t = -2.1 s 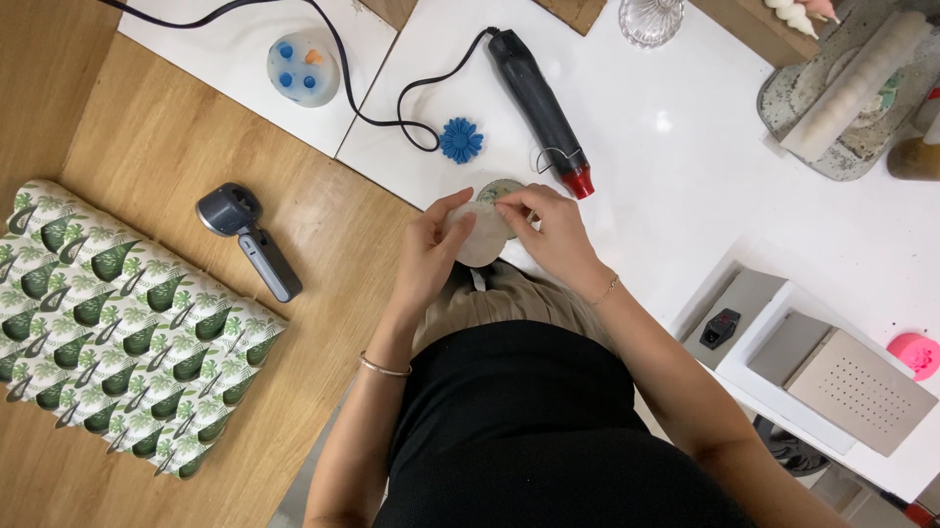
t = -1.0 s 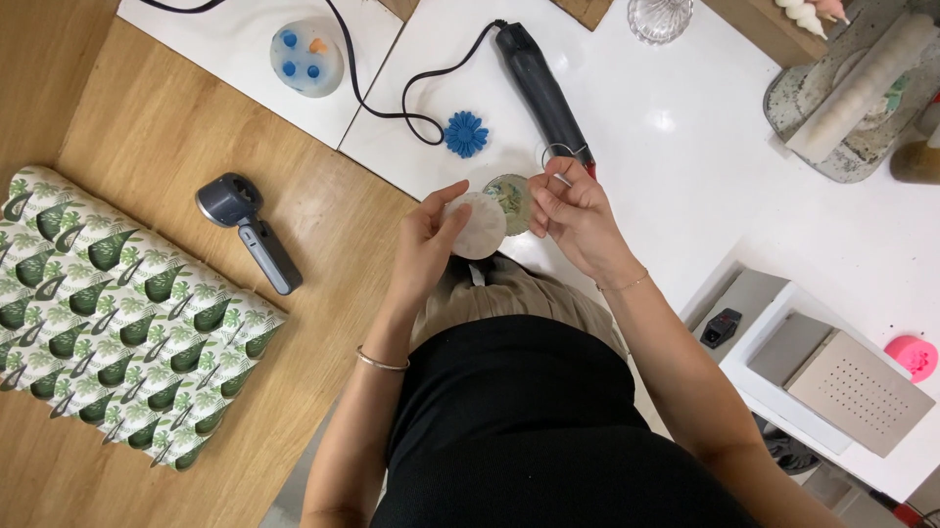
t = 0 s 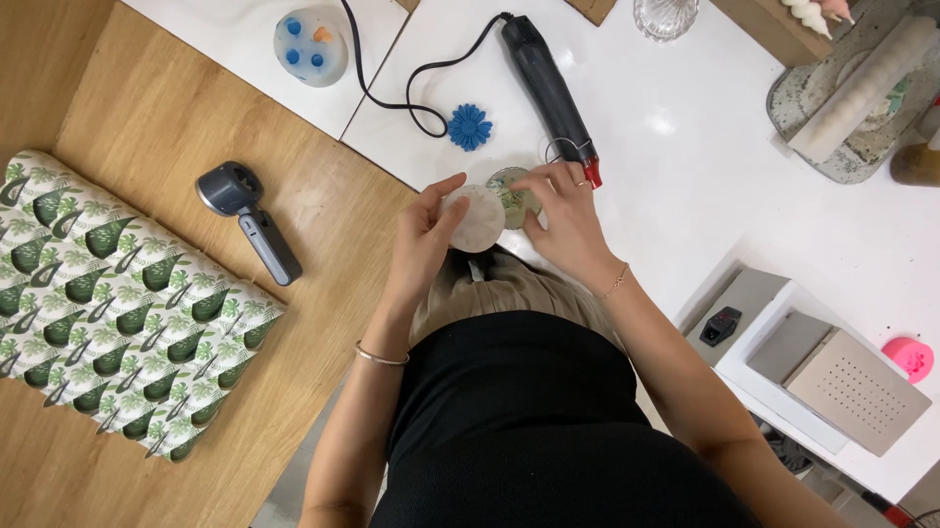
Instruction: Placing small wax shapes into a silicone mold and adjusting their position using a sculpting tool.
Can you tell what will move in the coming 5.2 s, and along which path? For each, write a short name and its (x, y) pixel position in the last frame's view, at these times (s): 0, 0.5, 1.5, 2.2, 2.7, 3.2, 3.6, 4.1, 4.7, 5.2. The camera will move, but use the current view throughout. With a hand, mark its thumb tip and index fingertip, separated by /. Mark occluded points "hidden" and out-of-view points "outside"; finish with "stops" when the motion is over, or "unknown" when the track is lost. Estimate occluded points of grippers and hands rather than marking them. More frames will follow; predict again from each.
white round silicone mold: (474, 219) (471, 211) (632, 171) (634, 160) (642, 163) stops
translucent multi-cavity silicone mold: (310, 47) (310, 47) (310, 47) (310, 47) (310, 47) (310, 47) (310, 47) (315, 112) (446, 197) (470, 201)
small blue wax shape: (294, 26) (294, 26) (294, 26) (294, 26) (294, 26) (294, 26) (294, 26) (297, 95) (439, 177) (465, 179)
small blue wax shape: (292, 57) (292, 57) (292, 57) (292, 57) (292, 57) (292, 57) (292, 57) (299, 128) (423, 208) (430, 212)
left hand: (462, 202)/(463, 178) (453, 195)/(457, 174) (467, 108)/(454, 113) (472, 96)/(463, 94) (514, 137)/(501, 137) (462, 235)/(484, 208) (319, 118)/(223, 54) (339, 142)/(257, 82) (438, 231)/(407, 154) (462, 217)/(446, 158)
right hand: (530, 204)/(521, 190) (507, 200)/(507, 172) (589, 197)/(675, 118) (604, 176)/(674, 119) (650, 160)/(691, 129) (560, 201)/(567, 171) (549, 217)/(557, 196) (502, 229)/(513, 205) (460, 209)/(468, 172) (482, 214)/(495, 171)

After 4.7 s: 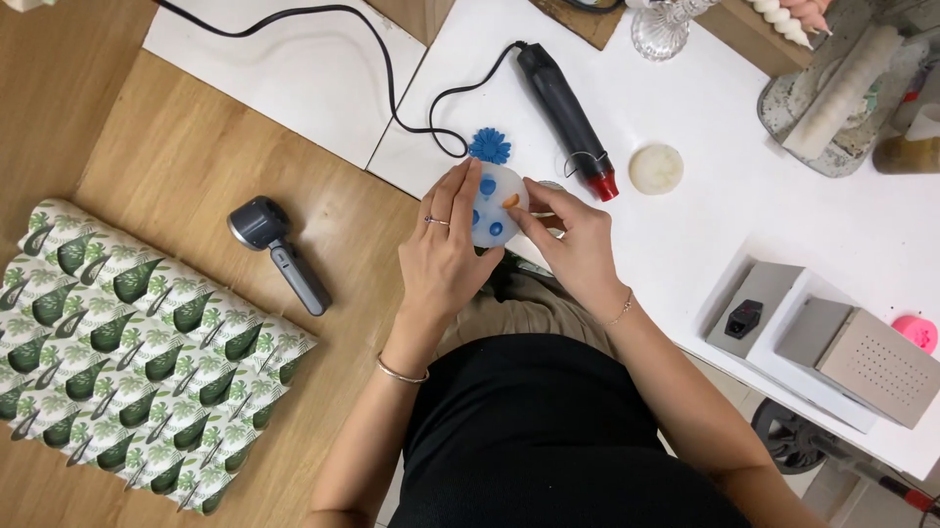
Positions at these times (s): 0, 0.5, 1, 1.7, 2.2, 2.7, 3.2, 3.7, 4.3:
translucent multi-cavity silicone mold: (493, 205) (511, 209) (501, 216) (536, 198) (531, 179) (532, 182) (524, 176) stops
small blue wax shape: (488, 186) (506, 189) (491, 195) (523, 179) (511, 167) (509, 172) (500, 171) (494, 175) (502, 173)
small blue wax shape: (474, 217) (478, 221) (482, 225) (519, 217) hidden hidden hidden (519, 209) hidden
left hand: (495, 236)/(475, 163) (514, 223)/(506, 166) (521, 243)/(492, 172) (561, 235)/(488, 149) (562, 190)/(527, 171) (555, 181)/(518, 166) (549, 176)/(511, 161) (539, 176)/(507, 169) (549, 178)/(517, 166)
right hand: (516, 214)/(522, 179) (530, 220)/(541, 179) (559, 222)/(558, 213) (577, 201)/(566, 177) (581, 180)/(566, 181) (592, 177)/(568, 186) (560, 202)/(554, 193) (554, 216)/(556, 194) (571, 195)/(563, 178)

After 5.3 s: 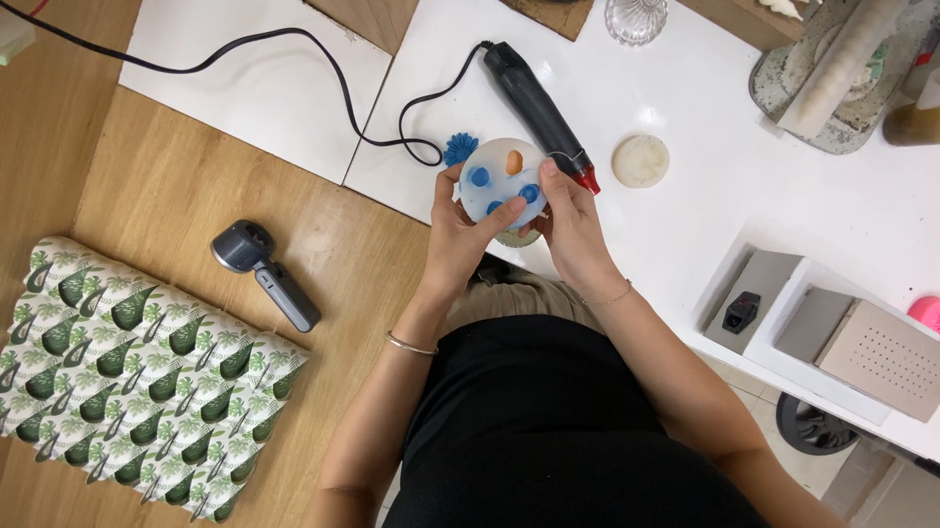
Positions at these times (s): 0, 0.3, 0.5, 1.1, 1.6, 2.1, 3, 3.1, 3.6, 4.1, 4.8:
translucent multi-cavity silicone mold: (504, 182) (504, 181) (504, 184) (519, 212) (520, 212) (517, 214) (523, 219) (521, 218) (519, 217) (514, 217) (506, 209)
small blue wax shape: (479, 176) (479, 176) (480, 180) (512, 204) (517, 194) (513, 195) (520, 194) (515, 193) (514, 192) (512, 191) (506, 189)
small blue wax shape: (495, 208) (495, 207) (498, 210) (505, 236) (503, 228) (497, 227) (505, 234) (501, 232) (498, 232) stops
left hand: (519, 203)/(481, 168) (518, 203)/(481, 167) (523, 204)/(485, 166) (499, 189)/(500, 179) (498, 190)/(508, 192) (489, 183)/(509, 190) (495, 193)/(476, 167) (491, 193)/(476, 169) (483, 189)/(475, 171) (484, 187)/(475, 174) (484, 181)/(470, 176)
right hand: (555, 163)/(521, 190) (556, 162)/(520, 193) (553, 165)/(518, 186) (514, 181)/(506, 180) (531, 155)/(518, 185) (532, 154)/(523, 193) (535, 151)/(542, 163) (532, 152)/(537, 163) (533, 153)/(534, 164) (521, 163)/(534, 169) (522, 191)/(538, 174)

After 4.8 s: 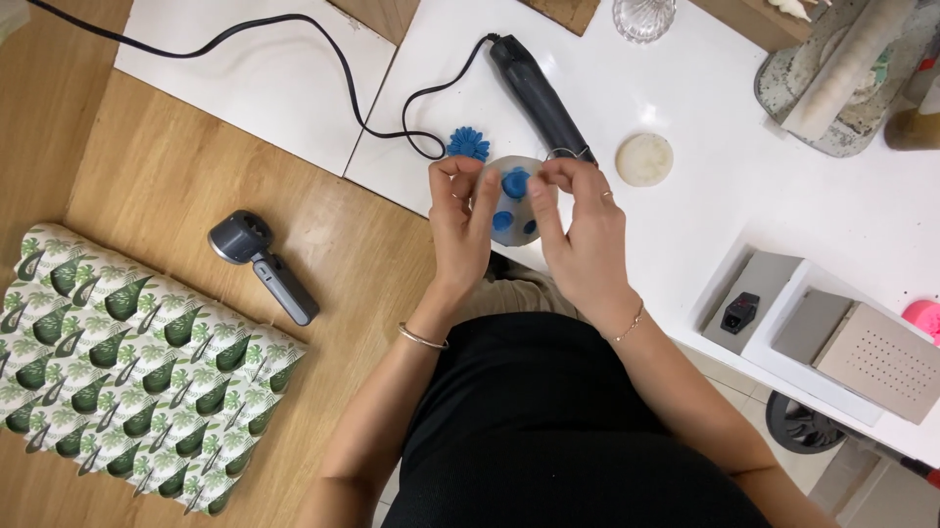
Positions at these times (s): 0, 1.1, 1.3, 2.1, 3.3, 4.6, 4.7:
translucent multi-cavity silicone mold: (514, 202) (513, 203) (516, 196) (496, 193) (497, 195) (530, 212) (530, 212)
small blue wax shape: (515, 182) (523, 188) (537, 179) (620, 185) (609, 206) hidden hidden
small blue wax shape: (502, 220) (503, 222) (501, 215) (470, 209) (472, 208) (511, 228) (508, 228)
left hand: (492, 173)/(478, 168) (497, 175)/(482, 178) (492, 171)/(474, 173) (454, 162)/(449, 173) (459, 164)/(450, 171) (524, 192)/(519, 187) (520, 191)/(524, 193)
right hand: (533, 184)/(549, 167) (514, 202)/(537, 180) (524, 195)/(552, 170) (624, 206)/(615, 164) (601, 211)/(619, 199) (539, 179)/(536, 163) (536, 185)/(540, 160)

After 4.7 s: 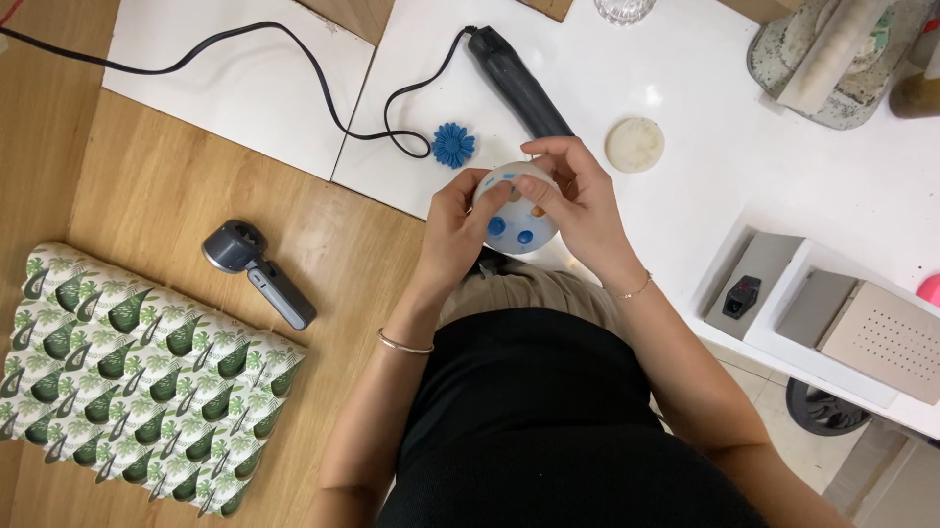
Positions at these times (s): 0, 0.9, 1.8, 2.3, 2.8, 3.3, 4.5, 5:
translucent multi-cavity silicone mold: (517, 208) (513, 222) (462, 203) (527, 177) (530, 204) (529, 207) (520, 217) (519, 220)
small blue wax shape: (495, 226) (494, 234) (444, 221) (508, 167) (526, 194) (525, 185) stops
left hand: (506, 188)/(511, 188) (497, 190)/(503, 204) (437, 178)/(444, 186) (493, 189)/(484, 173) (510, 201)/(511, 194) (503, 188)/(512, 188) (488, 187)/(509, 193) (485, 185)/(512, 186)
right hand: (519, 181)/(523, 154) (523, 202)/(521, 192) (538, 172)/(536, 155) (539, 167)/(546, 142) (534, 169)/(526, 168) (551, 145)/(539, 187) (530, 153)/(529, 136) (528, 166)/(525, 160)

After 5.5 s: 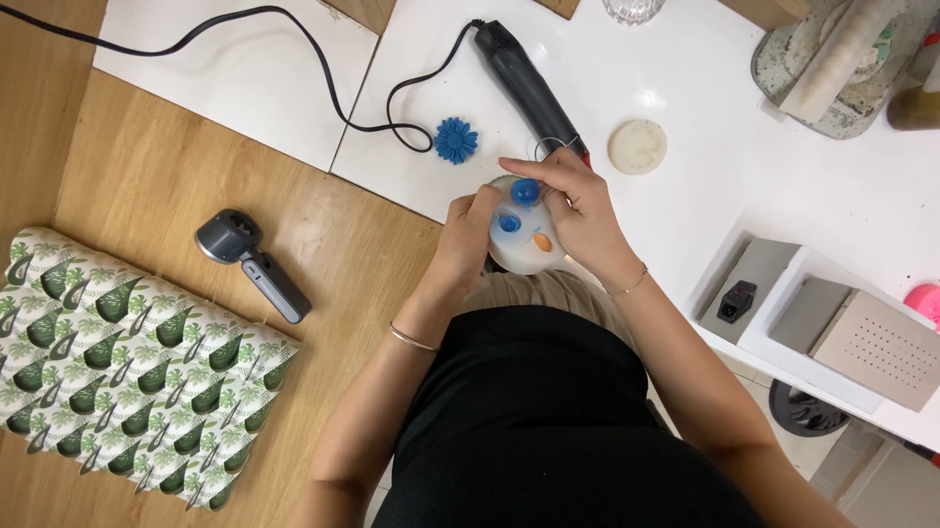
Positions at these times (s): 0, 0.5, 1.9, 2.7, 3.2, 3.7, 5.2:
translucent multi-cavity silicone mold: (524, 227) (530, 242) (543, 243) (471, 211) (474, 211) (468, 208) (529, 189)
small blue wax shape: (526, 191) (529, 203) (618, 179) (638, 191) (623, 192) hidden (636, 199)
left hand: (493, 189)/(515, 212) (501, 198)/(516, 228) (520, 214)/(507, 239) (434, 189)/(453, 201) (436, 190)/(455, 212) (427, 191)/(445, 202) (507, 199)/(496, 182)
right hand: (549, 194)/(504, 166) (554, 207)/(509, 176) (606, 189)/(619, 163) (624, 198)/(640, 182) (607, 204)/(629, 187) (588, 195)/(608, 182) (531, 179)/(538, 147)

